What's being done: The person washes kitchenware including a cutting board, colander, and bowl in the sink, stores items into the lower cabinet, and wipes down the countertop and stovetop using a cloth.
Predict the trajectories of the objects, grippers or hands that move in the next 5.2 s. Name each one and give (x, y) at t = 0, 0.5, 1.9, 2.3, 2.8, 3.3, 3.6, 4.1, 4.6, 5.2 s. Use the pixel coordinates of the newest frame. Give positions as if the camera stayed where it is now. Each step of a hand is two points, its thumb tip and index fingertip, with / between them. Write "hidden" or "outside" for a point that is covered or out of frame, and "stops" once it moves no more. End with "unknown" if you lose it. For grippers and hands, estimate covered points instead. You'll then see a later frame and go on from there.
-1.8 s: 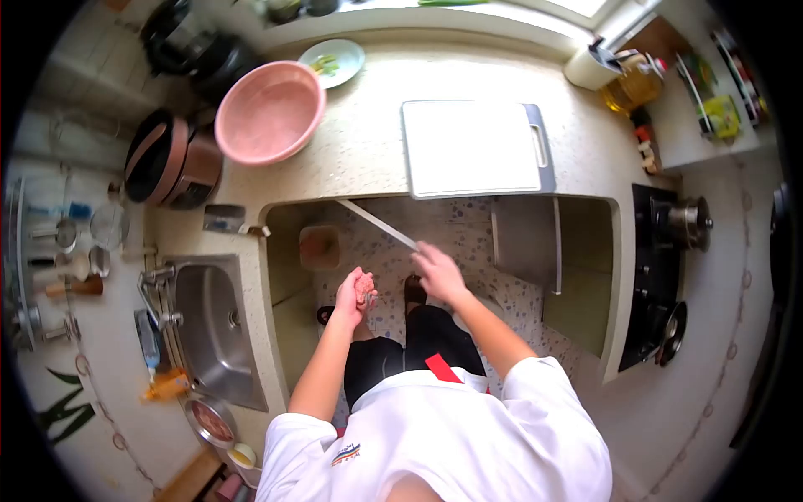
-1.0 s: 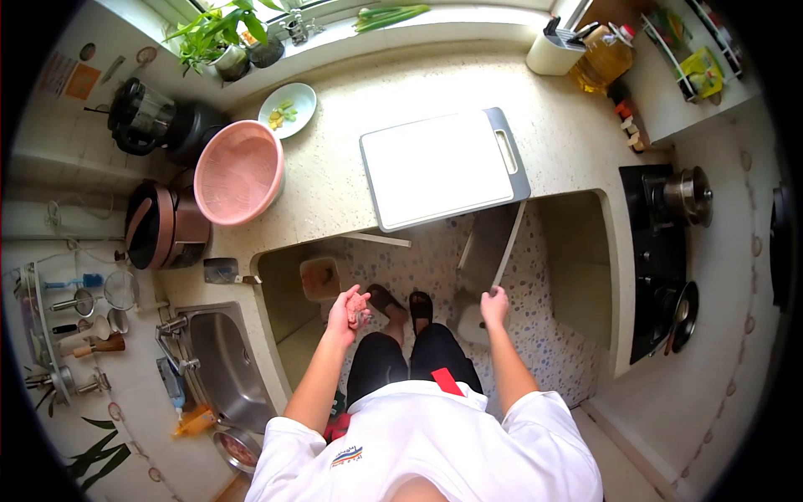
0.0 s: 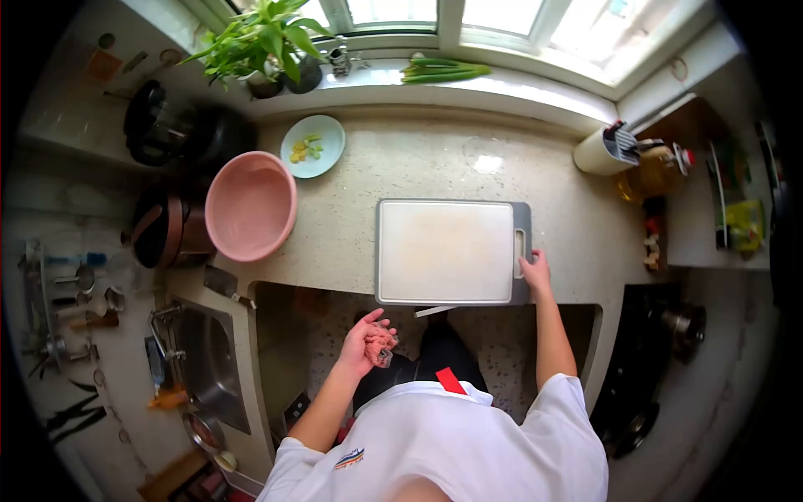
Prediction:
white cutting board with grey rim: (452, 252) (443, 272) (220, 395) (213, 374) (206, 365) (196, 371) (196, 371) (202, 369) (194, 380) (189, 388)
reddish-brown dishcloth: (381, 351) (368, 382) (263, 453) (247, 431) (244, 424) (216, 391) (206, 373) (209, 345) (209, 385) (212, 362)
left hand: (377, 330)/(380, 312) (355, 363)/(356, 343) (242, 442)/(237, 430) (230, 417)/(228, 407) (233, 410)/(232, 403) (205, 391)/(209, 383) (229, 401)/(237, 397) (237, 392)/(242, 386) (228, 404)/(233, 400) (219, 410)/(224, 405)
right hand: (520, 258)/(533, 250) (510, 305)/(500, 295) (231, 423)/(231, 410) (212, 370)/(220, 373) (172, 332)/(165, 317) (202, 363)/(199, 356) (209, 374)/(204, 376) (208, 341)/(206, 343) (213, 386)/(209, 388) (214, 364)/(212, 363)

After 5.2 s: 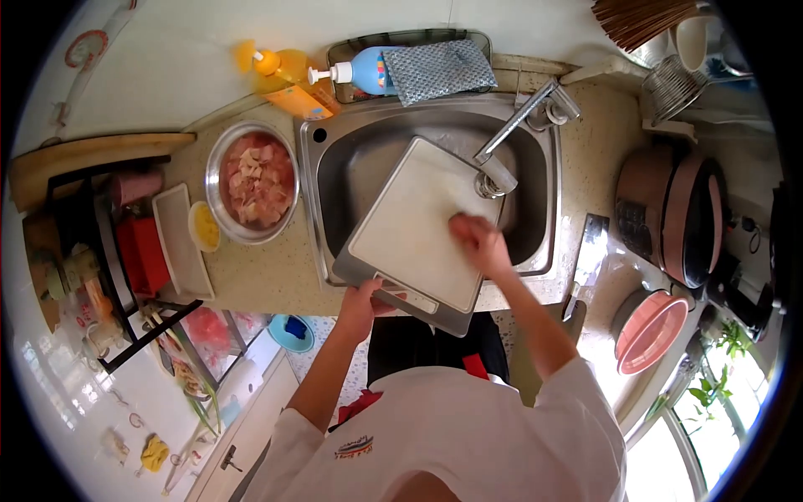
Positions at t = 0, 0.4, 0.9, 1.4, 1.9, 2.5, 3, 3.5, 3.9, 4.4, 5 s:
white cutting board with grey rim: (420, 233) (418, 233) (421, 227) (428, 229) (435, 231) (416, 250) (394, 288) (412, 326) (425, 315) (418, 303) (421, 360)
reddish-brown dishcloth: (462, 227) (463, 206) (399, 244) (472, 201) (473, 207) (511, 138) (439, 254) (436, 220) (345, 224) (401, 303) (481, 209)
left hand: (378, 281)/(388, 276) (375, 280)/(387, 279) (369, 267)/(374, 258) (371, 269)/(374, 259) (369, 269)/(374, 259) (354, 284)/(357, 275) (341, 308)/(339, 286) (326, 333)/(319, 308) (328, 330)/(316, 299) (321, 323)/(308, 294) (282, 373)/(267, 332)
right hand: (462, 237)/(458, 226) (465, 213)/(460, 206) (402, 264)/(395, 248) (469, 195)/(468, 183) (472, 210)/(472, 205) (509, 117)/(525, 74) (447, 273)/(446, 247) (438, 222)/(437, 215) (362, 255)/(357, 260) (416, 327)/(423, 336) (475, 218)/(472, 209)

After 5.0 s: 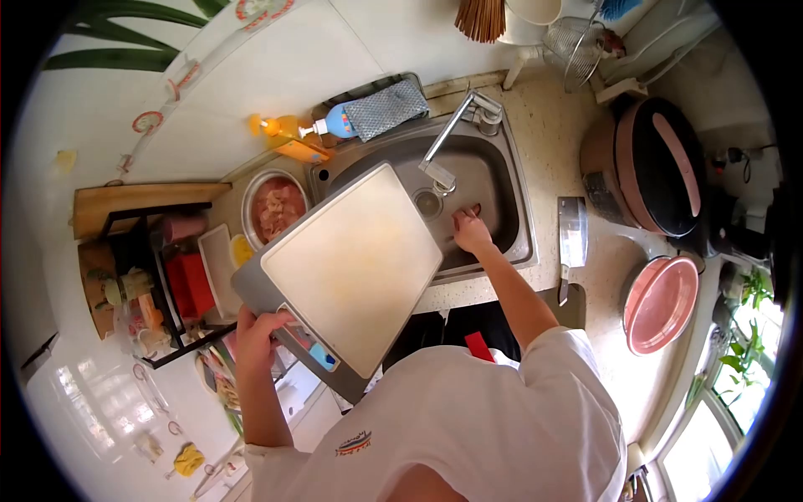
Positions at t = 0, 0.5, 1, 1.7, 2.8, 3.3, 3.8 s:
white cutting board with grey rim: (341, 276) (325, 317) (366, 400) outside (633, 499) (648, 496) (652, 487)
left hand: (278, 313)/(274, 294) (275, 355)/(277, 337) (321, 439)/(339, 415) outside (645, 500)/outside (656, 493)/(660, 494) (661, 482)/(663, 483)
right hand: (457, 223)/(454, 216) (397, 288)/(407, 252) (423, 384)/(441, 376) outside (621, 501)/(623, 500) (620, 483)/(625, 484) (624, 477)/(630, 477)

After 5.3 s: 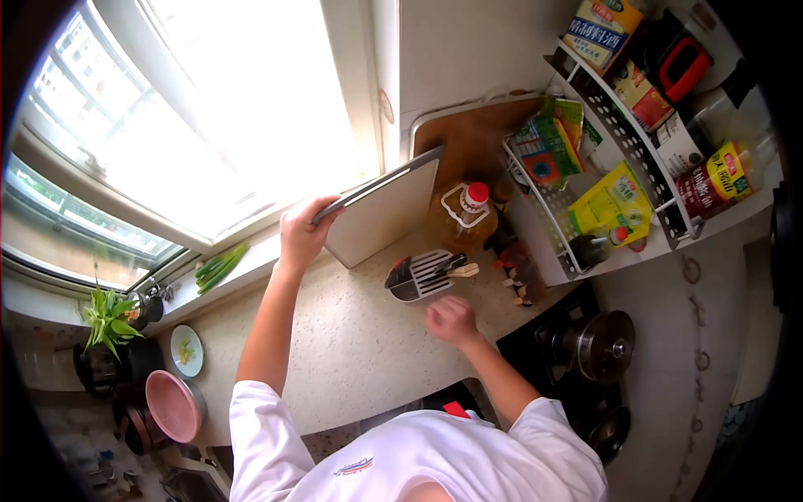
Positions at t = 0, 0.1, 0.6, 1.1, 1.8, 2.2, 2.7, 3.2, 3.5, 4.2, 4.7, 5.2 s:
white cutting board with grey rim: (383, 210) (384, 209) (387, 210) (438, 186) (460, 182) (458, 178) stops
white knife holder with utensils: (422, 276) (422, 276) (422, 276) (422, 276) (422, 276) (422, 276) (422, 276) (424, 282) (427, 286) (407, 288) (382, 264) (428, 234)
large cooking oil bottle with red cap: (464, 217) (464, 217) (462, 216) (476, 233) (477, 236) (481, 236) (463, 224) (463, 224) (463, 224) (463, 224) (480, 239) (501, 279)
left hand: (340, 209)/(337, 196) (339, 207)/(337, 194) (340, 204)/(340, 192) (410, 170)/(391, 151) (408, 171)/(414, 182) unknown
right hand: (431, 309)/(433, 308) (470, 292)/(474, 287) (477, 221)/(479, 212) (493, 239)/(494, 229) (483, 275)/(492, 264) (487, 274)/(492, 265) (486, 260)/(480, 257) (476, 246)/(476, 244) (478, 285)/(469, 283) (480, 255)/(501, 237) (501, 246)/(508, 254) (517, 304)/(525, 307)

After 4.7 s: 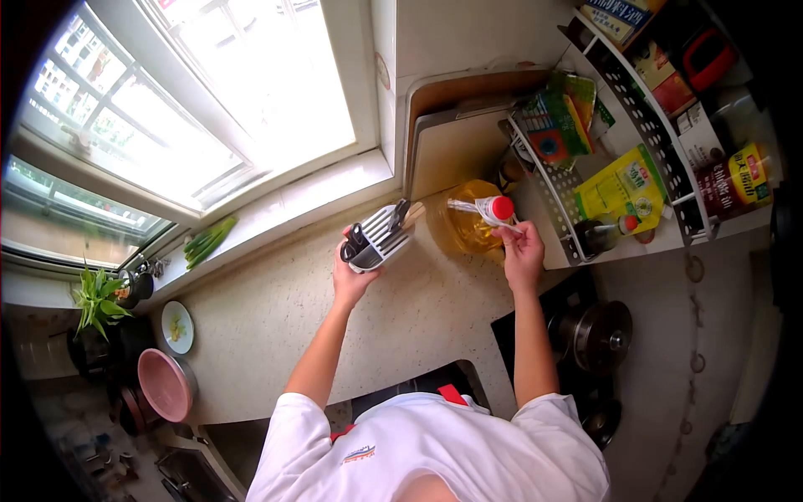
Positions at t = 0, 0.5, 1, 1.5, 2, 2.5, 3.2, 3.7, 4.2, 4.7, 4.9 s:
white knife holder with utensils: (375, 238) (423, 209) (453, 189) (446, 199) stops
large cooking oil bottle with red cap: (479, 217) (500, 261) (509, 257) (513, 269) (434, 409) (425, 498) (433, 472) (422, 460) (436, 409) (463, 354) (464, 347)
olive cabinet door with pale edge: hidden hidden hidden hidden hidden (473, 425) (484, 395) (455, 394) (429, 383) (422, 380) (423, 379)
left hand: (381, 269)/(353, 241) (420, 234)/(397, 204) (448, 213)/(421, 183) (393, 330)/(390, 310) (340, 405)/(347, 390) (396, 447)/(405, 436) (487, 382)/(504, 387) (433, 398)/(433, 391) (408, 392)/(409, 378) stops
right hand: (501, 226)/(508, 234) (515, 288)/(524, 292) (507, 295)/(519, 294) (494, 292)/(507, 299) (465, 404)/(462, 420) (431, 486)/(424, 492) (418, 488)/(414, 490) (411, 476)/(407, 477) (443, 424)/(440, 423) (485, 355)/(487, 349) (491, 337)/(493, 330)

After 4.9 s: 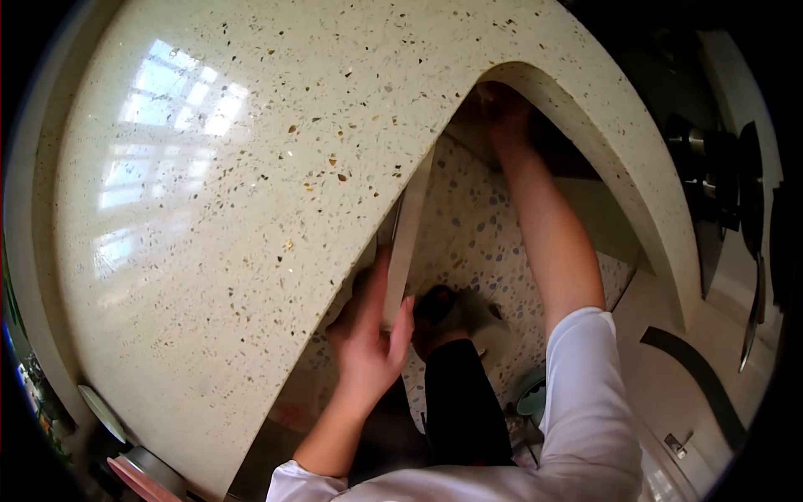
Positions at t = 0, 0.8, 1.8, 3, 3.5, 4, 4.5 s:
olive cabinet door with pale edge: (406, 232) (593, 206) (565, 173) hidden hidden hidden hidden
left hand: (407, 299)/(384, 257) (566, 294)/(533, 241) (413, 419)/(487, 372) outside outside outside outside
right hand: (509, 79)/(502, 68) (527, 281)/(508, 256) (550, 347)/(513, 322) outside outside outside outside

